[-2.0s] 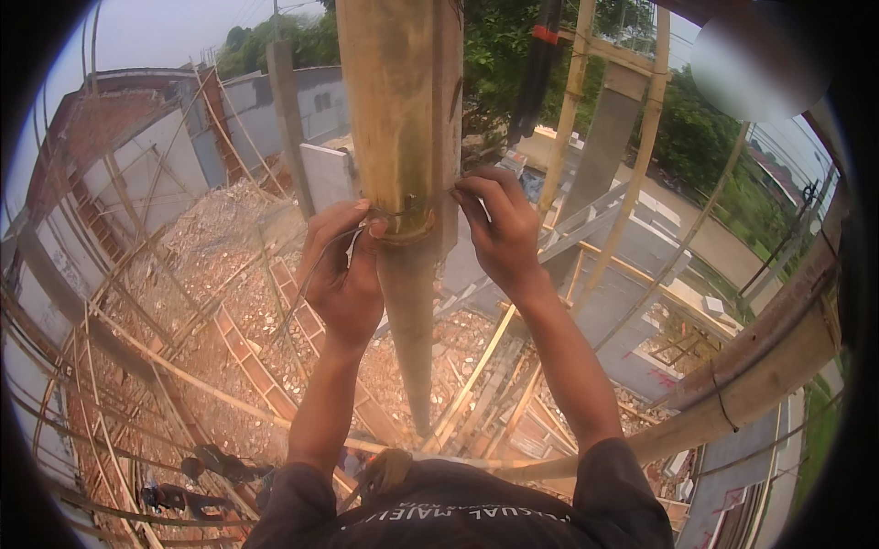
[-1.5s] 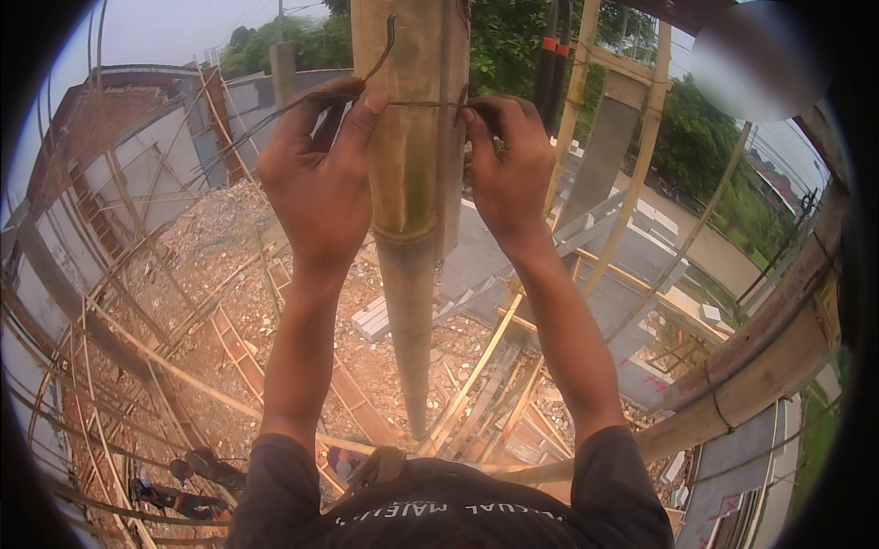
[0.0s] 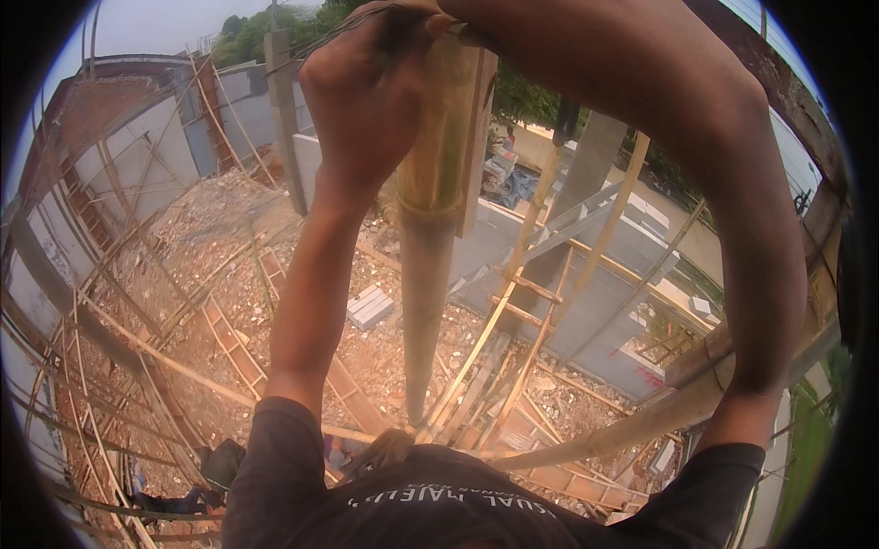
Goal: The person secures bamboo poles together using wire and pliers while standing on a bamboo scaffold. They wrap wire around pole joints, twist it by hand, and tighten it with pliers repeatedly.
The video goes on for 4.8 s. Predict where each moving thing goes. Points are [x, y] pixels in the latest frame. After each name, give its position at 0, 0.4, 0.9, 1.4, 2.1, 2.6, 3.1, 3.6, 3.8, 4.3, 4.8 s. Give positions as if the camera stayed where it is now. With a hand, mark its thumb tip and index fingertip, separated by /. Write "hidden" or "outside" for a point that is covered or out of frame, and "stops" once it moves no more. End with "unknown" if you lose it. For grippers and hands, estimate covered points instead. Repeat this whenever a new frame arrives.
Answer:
dark tie wire strand bundle: [412, 11] [420, 19] [449, 7] [441, 18] [444, 5] outside [426, 13] [434, 17] [431, 22] [470, 24] [451, 18]
left hand: [402, 34]/[405, 22] [413, 28]/[411, 15] outside [416, 14]/outside [421, 1]/outside outside [375, 8]/[382, 5] outside outside outside [392, 39]/[413, 13]
right hand: [484, 13]/[481, 23] [512, 2]/[500, 15] outside [507, 45]/[510, 39] outside outside/[458, 5] [522, 20]/[525, 31] [463, 61]/[512, 83] [435, 84]/[462, 106] [330, 61]/[359, 80] [526, 95]/[572, 86]

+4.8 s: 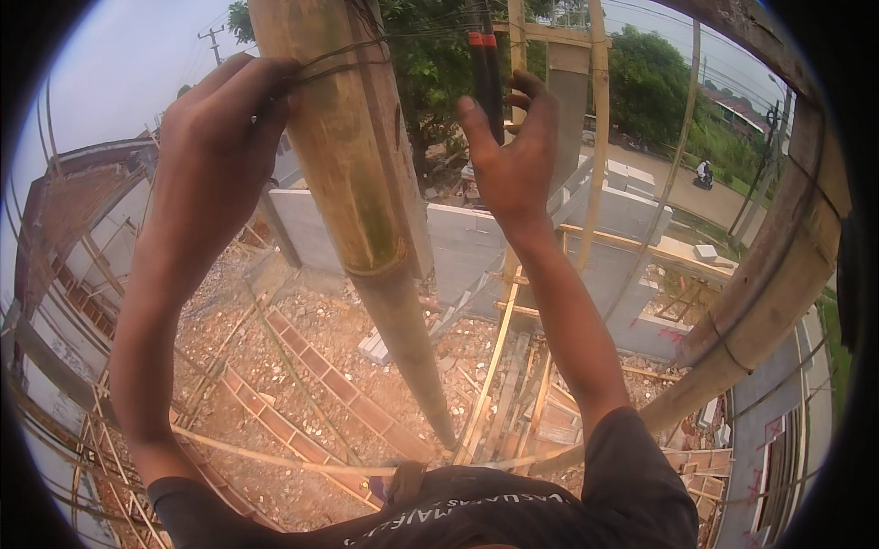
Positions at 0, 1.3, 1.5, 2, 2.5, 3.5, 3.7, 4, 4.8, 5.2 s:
pincer pliers with black and orange handles: [482, 38] [536, 25] [555, 48] [590, 98] [481, 221] [422, 88] [405, 66] [386, 36] outside outside
dark tie wire strand bundle: [336, 58] [322, 76] [314, 75] [314, 75] [314, 75] [314, 75] [314, 75] [303, 71] [297, 63] [297, 59]
left hand: [280, 105]/[292, 69] [257, 113]/[269, 68] [255, 124]/[258, 71] [310, 255]/[293, 233] [448, 226]/[484, 156] [268, 89]/[336, 11] [244, 79]/[304, 16] [223, 59]/[271, 24] [245, 12]/outside [302, 247]/[307, 194]
right hand: [451, 109]/[501, 81] outside outside [593, 89]/[585, 93] [511, 268]/[515, 229] unknown

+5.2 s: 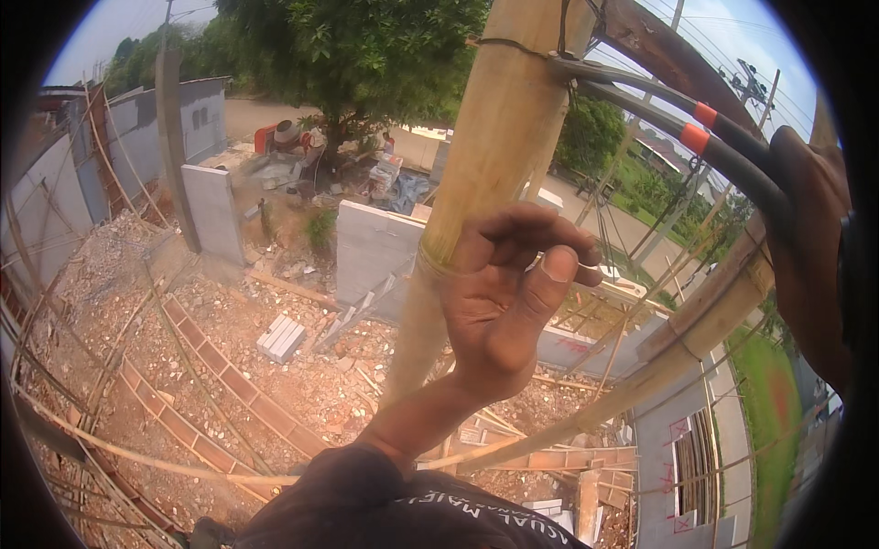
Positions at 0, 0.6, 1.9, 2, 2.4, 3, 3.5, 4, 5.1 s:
pincer pliers with black and orange handles: [689, 121] [674, 176] [554, 208] [573, 215] [628, 255] [497, 158] [389, 199] [359, 197] [289, 157]
dark tie wire strand bundle: [536, 54] [547, 66] [461, 58] [470, 61] [496, 69] [409, 49] [355, 42] [342, 51] [332, 35]
left hand: [553, 261]/[543, 204] [544, 184]/[518, 141] [590, 256]/[554, 209] [597, 244]/[564, 212] [648, 220]/[597, 245] [491, 292]/[482, 311] [433, 247]/[389, 249] [382, 272]/[363, 246] [292, 174]/[290, 126]
right hand: [778, 248]/[775, 212] [712, 315]/[714, 286] [555, 321]/[538, 334] [570, 353]/[545, 367] [626, 339]/[612, 342] [477, 490]/[438, 496] [485, 366]/[465, 369] [454, 339]/[443, 331] [486, 402]/[478, 392]

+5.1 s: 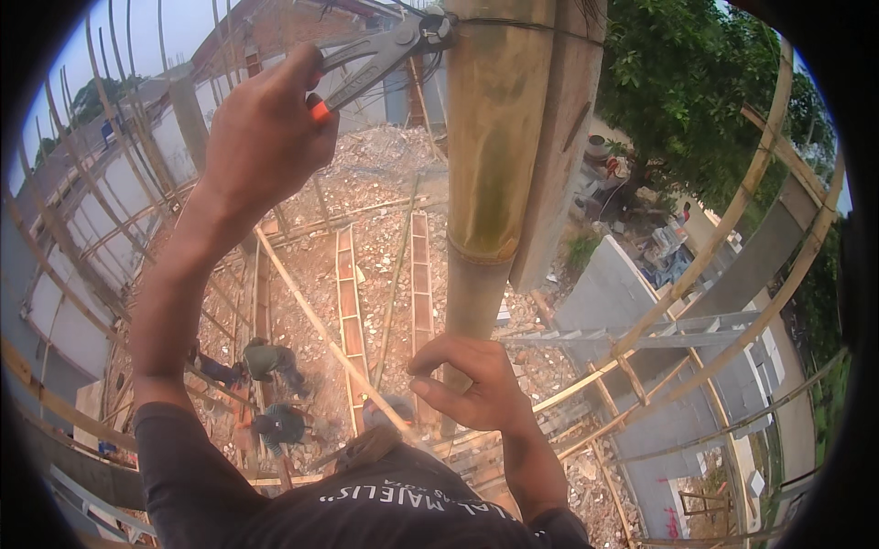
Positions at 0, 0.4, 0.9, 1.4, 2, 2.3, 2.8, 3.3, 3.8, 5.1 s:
pincer pliers with black and orange handles: [316, 93] [334, 101] [308, 48] [305, 85] [306, 88] [320, 98] [337, 119] [348, 123] [356, 127] [283, 8]
dark tie wire strand bundle: [474, 22] [480, 24] [489, 22] [481, 26] [491, 24] [486, 24] [477, 28] [474, 28] [463, 29] [580, 34]
left hand: [321, 102]/[314, 78] [334, 104]/[329, 82] [289, 64]/[293, 29] [283, 134]/[249, 59] [277, 199]/[255, 179] [308, 164]/[279, 156] [344, 178]/[316, 173] [370, 183]/[340, 178] [380, 182]/[354, 174] outside
right hand: [413, 384]/[420, 371] [434, 374]/[437, 362] [321, 173]/[322, 155] [291, 29]/[263, 65] [341, 151]/[300, 112] [374, 346]/[363, 320] [545, 297]/[571, 273] [545, 249]/[519, 222] [543, 250]/[517, 225] [546, 242]/[526, 220]

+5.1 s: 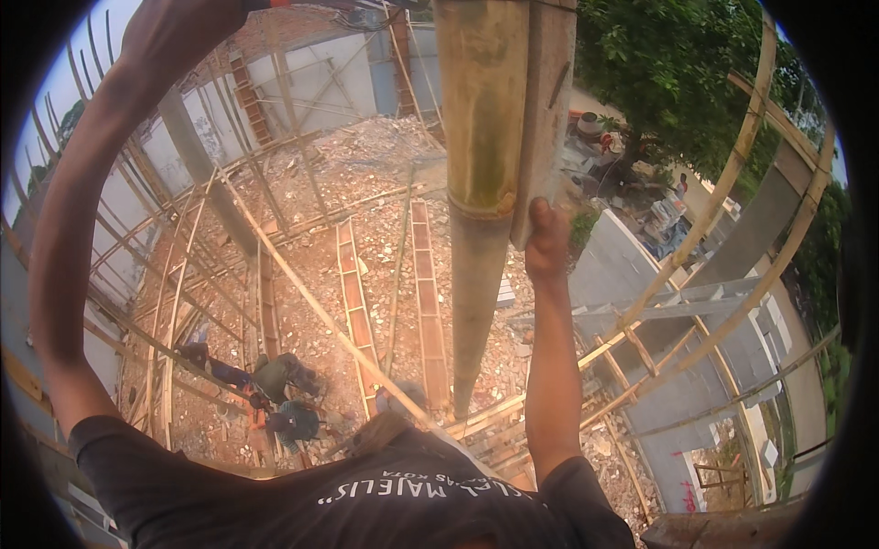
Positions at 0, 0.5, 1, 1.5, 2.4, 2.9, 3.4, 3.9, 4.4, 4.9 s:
pincer pliers with black and orange handles: [279, 4] [304, 4] [311, 29] [300, 39] [306, 81] [310, 59] [293, 32] [301, 54] [318, 57] [298, 22]
dark tie wire strand bundle: [549, 5] outside [468, 7] [460, 3] [452, 2] [458, 2] outside [454, 4] [463, 1] outside
left hand: outside [262, 28]/outside [266, 53]/[266, 12] [221, 123]/[243, 90] [299, 193]/[258, 183] [301, 114]/[269, 109] [267, 81]/[251, 72] [308, 87]/[294, 78] [333, 85]/[309, 81] [260, 36]/[263, 9]
right hand: [539, 200]/[520, 184] [543, 194]/[525, 182] [284, 75]/[291, 67] [263, 64]/[263, 47] [508, 246]/[507, 188] [505, 168]/[537, 140] [506, 166]/[518, 156] [500, 172]/[523, 159] [508, 173]/[526, 161] [503, 161]/[519, 150]

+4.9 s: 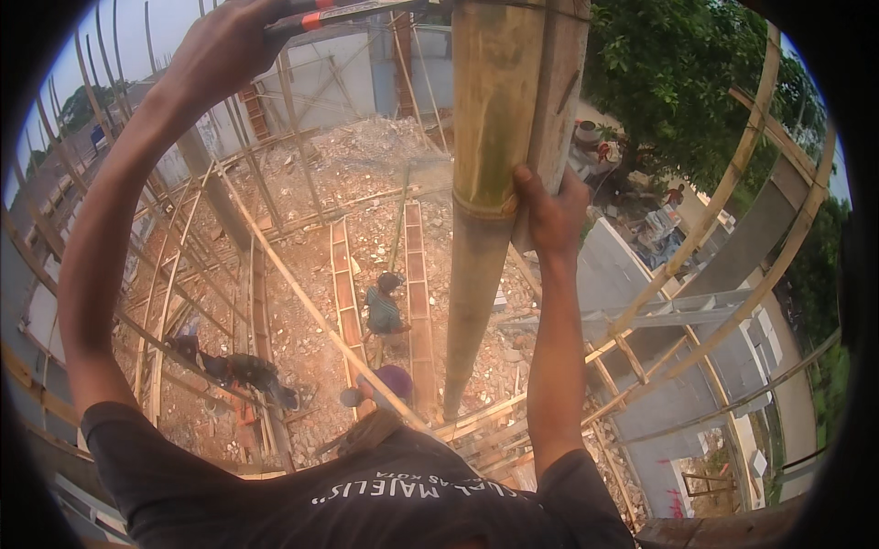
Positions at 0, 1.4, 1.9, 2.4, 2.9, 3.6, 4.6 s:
pincer pliers with black and orange handles: [319, 14] [338, 61] [337, 53] [324, 30] [339, 62] [335, 51] [397, 342]
dark tie wire strand bundle: [501, 4] [480, 4] [490, 8] [482, 9] [491, 6] [489, 6] hidden
left hand: [280, 24]/outside [254, 156]/[272, 162] [289, 124]/[263, 106] [257, 51]/[253, 38] [287, 123]/[278, 85] [291, 119]/[271, 104] [404, 354]/[395, 359]
right hand: [512, 165]/[527, 155] [348, 4]/[303, 45] [410, 118]/[367, 113] [364, 185]/[362, 174] outside/[311, 9] [335, 140]/[312, 151] [442, 330]/[465, 304]

